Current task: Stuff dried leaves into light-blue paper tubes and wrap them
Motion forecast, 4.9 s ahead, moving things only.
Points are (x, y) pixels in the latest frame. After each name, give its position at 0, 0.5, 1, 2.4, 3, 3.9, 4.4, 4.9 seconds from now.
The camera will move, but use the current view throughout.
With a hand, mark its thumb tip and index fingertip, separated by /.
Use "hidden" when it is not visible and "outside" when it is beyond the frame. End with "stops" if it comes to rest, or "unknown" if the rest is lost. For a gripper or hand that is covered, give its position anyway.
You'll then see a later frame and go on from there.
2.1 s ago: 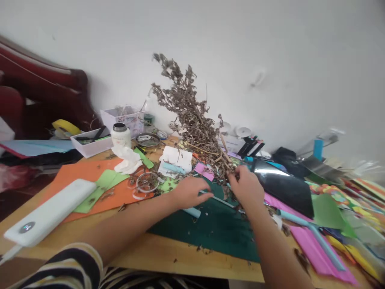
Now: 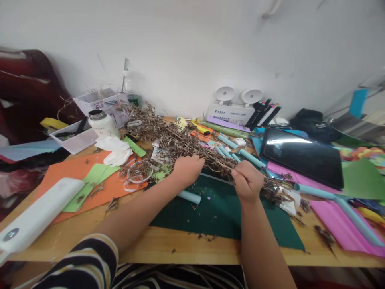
bundle of dried leafy stalks: (183, 144) (184, 143) (185, 142) (186, 146) (184, 142) (186, 140) (191, 140) (188, 123)
short dried stem piece: (232, 165) (254, 157) (278, 149) hidden hidden hidden hidden hidden
left hand: (202, 165)/(202, 163) (194, 162)/(199, 154) (209, 163)/(203, 163) (214, 180)/(215, 167) (184, 157)/(180, 159) (198, 161)/(195, 158) (207, 169)/(206, 164) (219, 146)/(214, 150)

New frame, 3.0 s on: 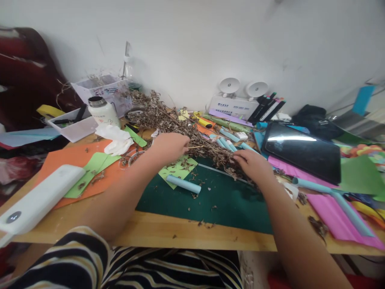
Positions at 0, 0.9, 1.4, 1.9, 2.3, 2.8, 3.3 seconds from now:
bundle of dried leafy stalks: (186, 132) (189, 132) (194, 131) (190, 113) (188, 113) (184, 114) (177, 111)
left hand: (186, 148)/(183, 149) (201, 152)/(197, 150) (209, 160)/(208, 156) (222, 138)/(217, 142) (220, 141)/(214, 145) (216, 144)/(213, 148) (209, 139)/(208, 141)
right hand: (236, 156)/(232, 156) (244, 152)/(246, 147) (252, 150)/(251, 154) (243, 142)/(243, 145) (235, 149)/(236, 145) (232, 146)/(231, 148) (227, 152)/(225, 142)

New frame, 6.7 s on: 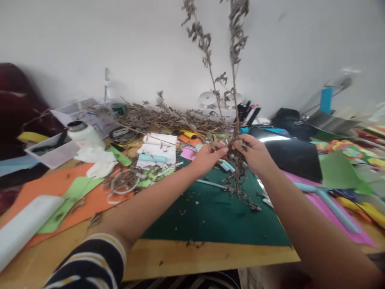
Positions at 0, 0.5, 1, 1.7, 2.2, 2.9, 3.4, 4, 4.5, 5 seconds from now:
forked dried branch: (232, 100) (188, 136) (181, 144) (193, 156) (259, 132) (225, 154) (234, 160) (285, 154) (240, 127) (203, 130)
left hand: (229, 150)/(227, 152) (198, 158)/(198, 161) (191, 157)/(190, 170) (169, 145)/(169, 155) (179, 153)/(175, 158) (247, 182)/(243, 196) (217, 172)/(213, 186) (212, 198)/(212, 188) (242, 207)/(241, 205) (227, 177)/(223, 178)
right hand: (234, 142)/(235, 146) (209, 164)/(211, 154) (208, 187)/(207, 177) (241, 200)/(239, 194) (301, 216)/(298, 216) (272, 215)/(263, 208) (285, 223)/(286, 229) (336, 243)/(332, 238) (276, 206)/(268, 200) (243, 198)/(231, 187)

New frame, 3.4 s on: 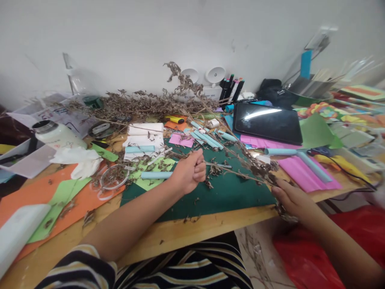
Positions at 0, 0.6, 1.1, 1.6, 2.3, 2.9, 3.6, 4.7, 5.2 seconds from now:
forked dried branch: (220, 136) (267, 123) (222, 102) (183, 109) (173, 106) (177, 105) (159, 126) (166, 106) (162, 109)
left hand: (203, 150)/(200, 164) (202, 177)/(201, 168) (228, 178)/(229, 177) (212, 153)/(209, 155) (204, 148)/(199, 150) (198, 147)/(198, 147) (193, 142)/(192, 145) (201, 146)/(202, 143) (197, 143)/(196, 141)
right hand: (269, 185)/(271, 191) (312, 193)/(309, 190) (261, 172)/(254, 168) (229, 169)/(218, 163) (231, 181)/(229, 179) (210, 194)/(205, 193) (215, 161)/(217, 151) (220, 164)/(224, 173) (240, 153)/(239, 160)

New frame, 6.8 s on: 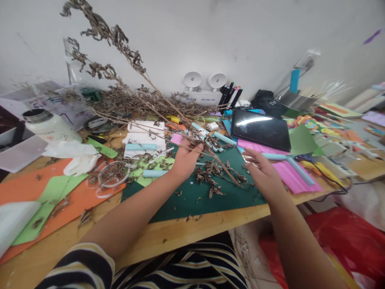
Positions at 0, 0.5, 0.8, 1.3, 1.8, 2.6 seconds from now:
forked dried branch: (168, 106) (176, 103) (189, 100) (184, 102) (187, 107) (166, 117)
left hand: (203, 144)/(200, 142) (206, 147)/(199, 149) (209, 160)/(207, 160) (215, 156)/(207, 156) (214, 155)/(210, 152) (188, 142)/(185, 145)
right hand: (244, 163)/(243, 148) (221, 172)/(221, 180) (224, 170)/(222, 179) (219, 174)/(215, 178) (217, 176)/(214, 178) (208, 183)/(208, 188)

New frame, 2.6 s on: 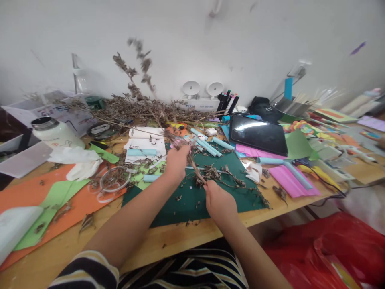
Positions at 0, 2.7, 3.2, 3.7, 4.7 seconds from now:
forked dried branch: (165, 124) hidden hidden (231, 153) (208, 174)
clump of dried leaves: (209, 174) (209, 174) (209, 174) (218, 182) (228, 183)
left hand: (187, 148)/(183, 151) (198, 168)/(208, 164) (205, 167)/(207, 168) (223, 176)/(232, 171) (231, 196)/(229, 188)

